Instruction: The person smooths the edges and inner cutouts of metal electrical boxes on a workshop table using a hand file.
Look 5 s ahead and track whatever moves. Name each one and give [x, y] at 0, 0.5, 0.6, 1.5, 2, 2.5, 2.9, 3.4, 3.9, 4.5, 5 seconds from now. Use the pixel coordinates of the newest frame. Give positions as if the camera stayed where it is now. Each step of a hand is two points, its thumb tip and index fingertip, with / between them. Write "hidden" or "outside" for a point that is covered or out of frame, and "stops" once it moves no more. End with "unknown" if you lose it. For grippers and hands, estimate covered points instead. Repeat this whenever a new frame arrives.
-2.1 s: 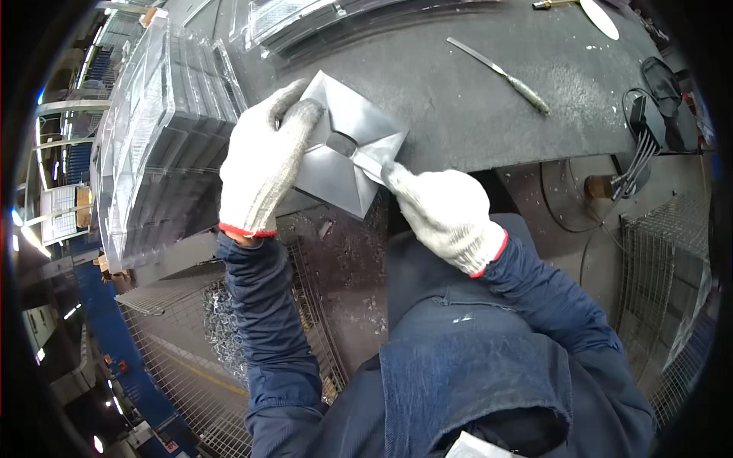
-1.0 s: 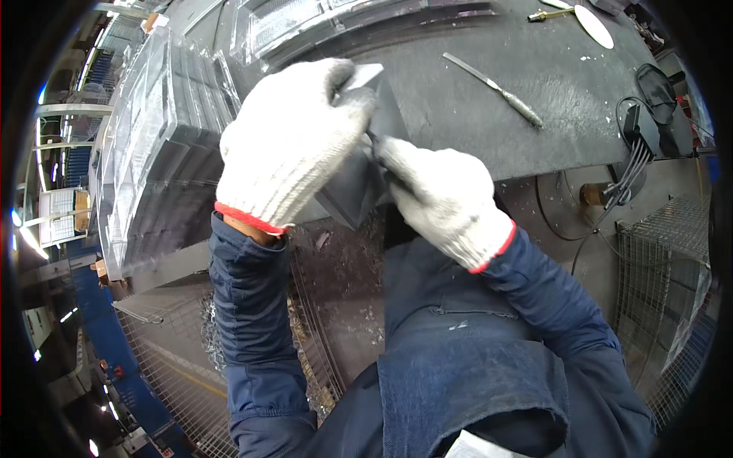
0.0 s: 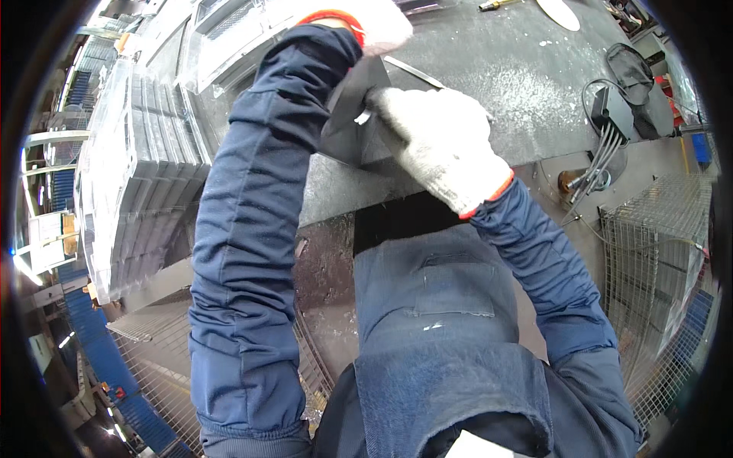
square metal box with center hole: [355, 114] [343, 113] [349, 105] [272, 171] [272, 172] [280, 171] [277, 170] [285, 177] [59, 251] [90, 244] hidden
white-wrapped scraper blade: [366, 116] [361, 127] [367, 113] [314, 199] [292, 175] [318, 188] [293, 182] [361, 173] [377, 144] [372, 152] [358, 149]
left hand: [364, 39]/[351, 35] [376, 37]/[362, 32] [384, 35]/[368, 31] [204, 138]/[220, 135] [210, 142]/[220, 141] [212, 136]/[223, 136] [212, 136]/[220, 138] [250, 149]/[255, 147] [74, 280]/[66, 273] [118, 247]/[98, 236] [125, 101]/[106, 88]
right hand: [384, 135]/[378, 119] [390, 130]/[381, 117] [389, 118]/[381, 105] [332, 225]/[326, 203] [323, 200]/[305, 179] [347, 195]/[334, 180] [324, 192]/[316, 178] [394, 179]/[383, 164] [409, 154]/[398, 135] [403, 162]/[397, 142] [384, 167]/[379, 149]

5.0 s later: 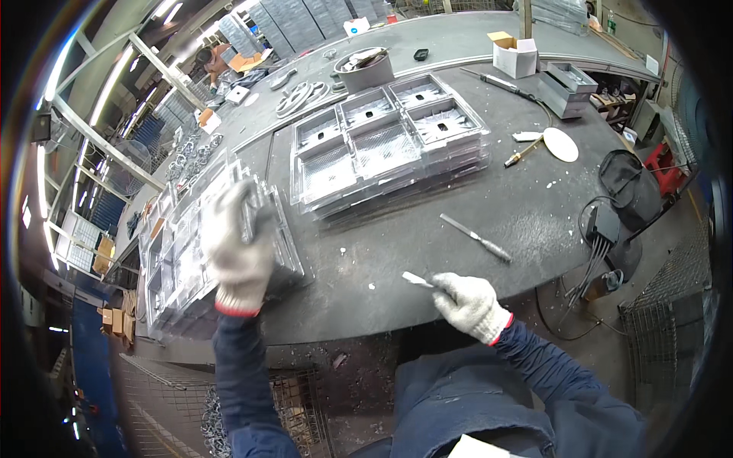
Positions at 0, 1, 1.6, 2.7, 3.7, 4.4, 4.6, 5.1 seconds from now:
square metal box with center hole: [317, 128] [289, 117] [352, 283] [350, 292] [354, 292] [349, 279] [352, 288] [338, 288]
white-wrapped scraper blade: [421, 282] [415, 286] [427, 253] stops
thin metal hand file: [476, 237] [476, 237] [476, 237] [381, 302] [375, 310] [376, 295] [382, 310] [361, 307]
left hand: [265, 204]/[243, 182] [263, 108]/[266, 117] [346, 272]/[328, 249] [366, 322]/[348, 308] [369, 322]/[356, 316] [371, 315]/[348, 298] [355, 322]/[327, 297] [340, 245]/[323, 229]
right hand: [436, 295]/[434, 282] [431, 306]/[425, 290] [467, 251]/[466, 230] [413, 322]/[400, 302] [398, 321]/[393, 310] [395, 307]/[394, 303] [397, 320]/[392, 306] [380, 331]/[371, 310]

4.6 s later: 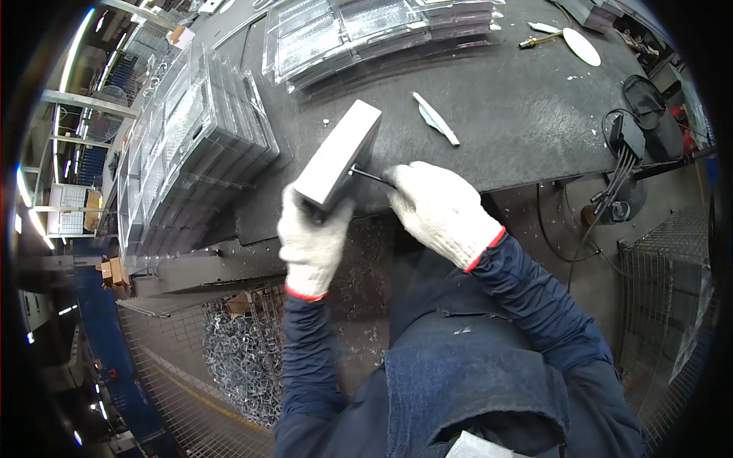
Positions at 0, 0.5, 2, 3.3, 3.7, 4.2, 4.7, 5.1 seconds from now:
square metal box with center hole: [340, 157] [320, 152] [327, 158] [348, 161] [350, 158] [343, 163] [349, 158] [367, 143]
white-wrapped scraper blade: [435, 119] [435, 119] [435, 119] [376, 191] [366, 188] [366, 195] [368, 189] [381, 179]
thin metal hand file: [378, 179] [350, 170] [454, 108] [475, 100] stops
left hand: [344, 199]/[310, 170] [324, 96]/[305, 86] [324, 131]/[301, 116] [343, 181]/[309, 137] [346, 182]/[300, 137] [339, 178]/[301, 139] [346, 170]/[310, 130] [369, 142]/[340, 107]
right hand: [396, 195]/[389, 178] [375, 208]/[363, 180] [466, 131]/[464, 113] [398, 206]/[390, 189] [384, 196]/[380, 188] [384, 209]/[378, 196] [392, 191]/[387, 183] [398, 198]/[404, 191]

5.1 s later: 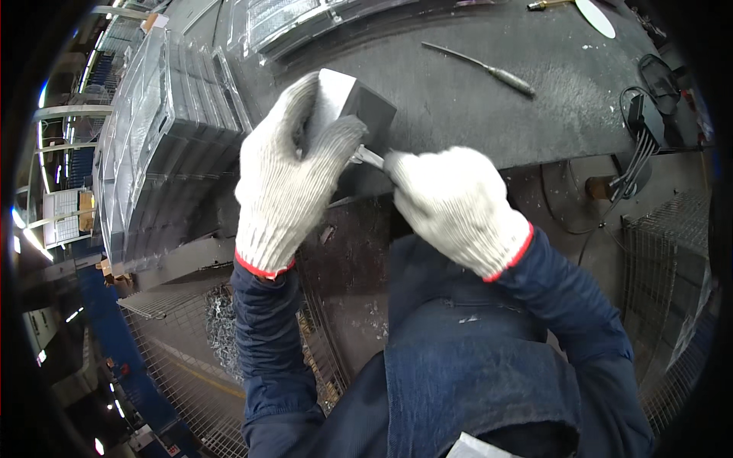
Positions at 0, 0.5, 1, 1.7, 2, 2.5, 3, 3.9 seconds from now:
square metal box with center hole: [353, 119] [367, 99] [368, 125] [378, 124] [396, 132] [402, 140] [383, 126] [406, 116]
white-wrapped scraper blade: [372, 159] [368, 134] [385, 144] [392, 132] [406, 144] [412, 140] [403, 145] [415, 173]
left hand: [354, 118]/[318, 77] [378, 100]/[355, 63] [322, 113]/[285, 76] [401, 71]/[372, 29] [425, 86]/[401, 41] [434, 76]/[412, 39] [370, 159]/[303, 118] [412, 108]/[407, 55]
right hand: [393, 180]/[400, 173] [391, 158]/[393, 149] [395, 167]/[394, 154] [412, 164]/[412, 145] [430, 170]/[425, 148] [431, 156]/[435, 142] [423, 153]/[420, 140] [429, 202]/[426, 181]

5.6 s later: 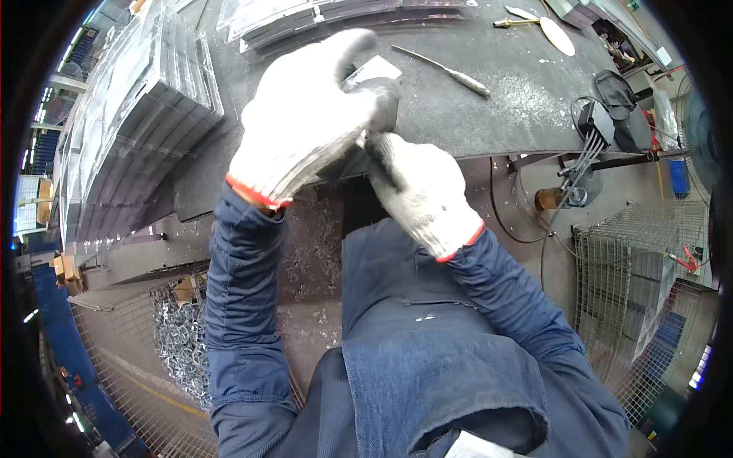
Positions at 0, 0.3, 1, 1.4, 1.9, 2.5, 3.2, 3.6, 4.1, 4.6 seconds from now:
square metal box with center hole: [369, 109] [345, 111] [390, 100] [379, 98] [300, 114] [304, 116] [315, 116] [323, 110] [335, 102] [333, 105]
white-wrapped scraper blade: [364, 142] [361, 140] [404, 104] [392, 102] [336, 158] [351, 156] [341, 109] [344, 98] [356, 88] [388, 140]
left hand: [385, 94]/[383, 40] [325, 138]/[281, 87] [413, 58]/[437, 39] [412, 48]/[425, 30] [233, 84]/[247, 90] [242, 82]/[244, 88] [343, 56]/[350, 53] [355, 59]/[359, 50] [387, 55]/[383, 46] [374, 54]/[368, 48]
right hand: [385, 171]/[382, 157] [376, 172]/[367, 151] [423, 121]/[421, 109] [413, 116]/[413, 106] [346, 174]/[337, 148] [378, 176]/[367, 150] [385, 131]/[366, 104] [394, 116]/[360, 97] [388, 93]/[375, 82] [434, 148]/[381, 111]

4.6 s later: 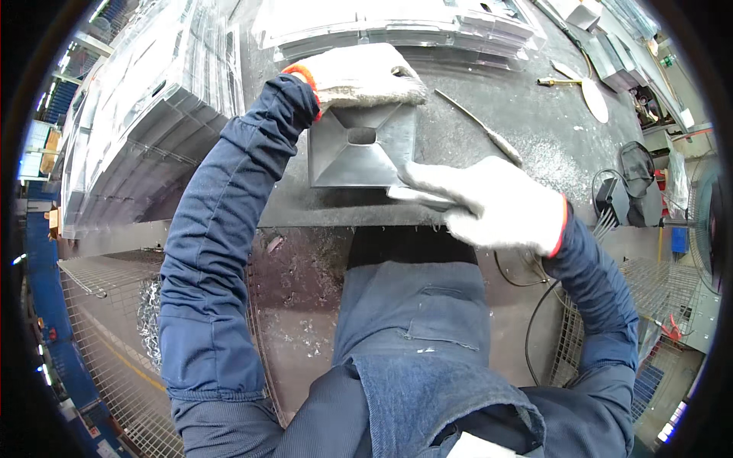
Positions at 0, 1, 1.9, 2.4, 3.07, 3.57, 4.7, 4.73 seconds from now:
square metal box with center hole: [362, 140] [233, 5] [100, 121] hidden hidden hidden hidden hidden
square metal box with center hole: hidden outside outside outside outside [294, 59] [304, 158] [304, 157]
white-wrapped scraper blade: [415, 196] [417, 239] [398, 211] [416, 149] [441, 140] [444, 126] [441, 139] [441, 139]
thin metal hand file: [481, 125] [481, 125] [481, 125] [481, 125] [481, 125] [481, 125] [369, 197] [363, 192]
left hand: [416, 95]/[408, 84] [284, 91]/[274, 48] [104, 87]/[105, 82] outside outside [252, 30]/[245, 15] [319, 201]/[283, 172] [319, 201]/[284, 172]
right hand: [458, 212]/[413, 164] [459, 223]/[420, 201] [442, 222]/[421, 194] [437, 190]/[430, 154] [440, 190]/[440, 159] [437, 153]/[432, 132] [399, 232]/[395, 201] [393, 228]/[388, 198]

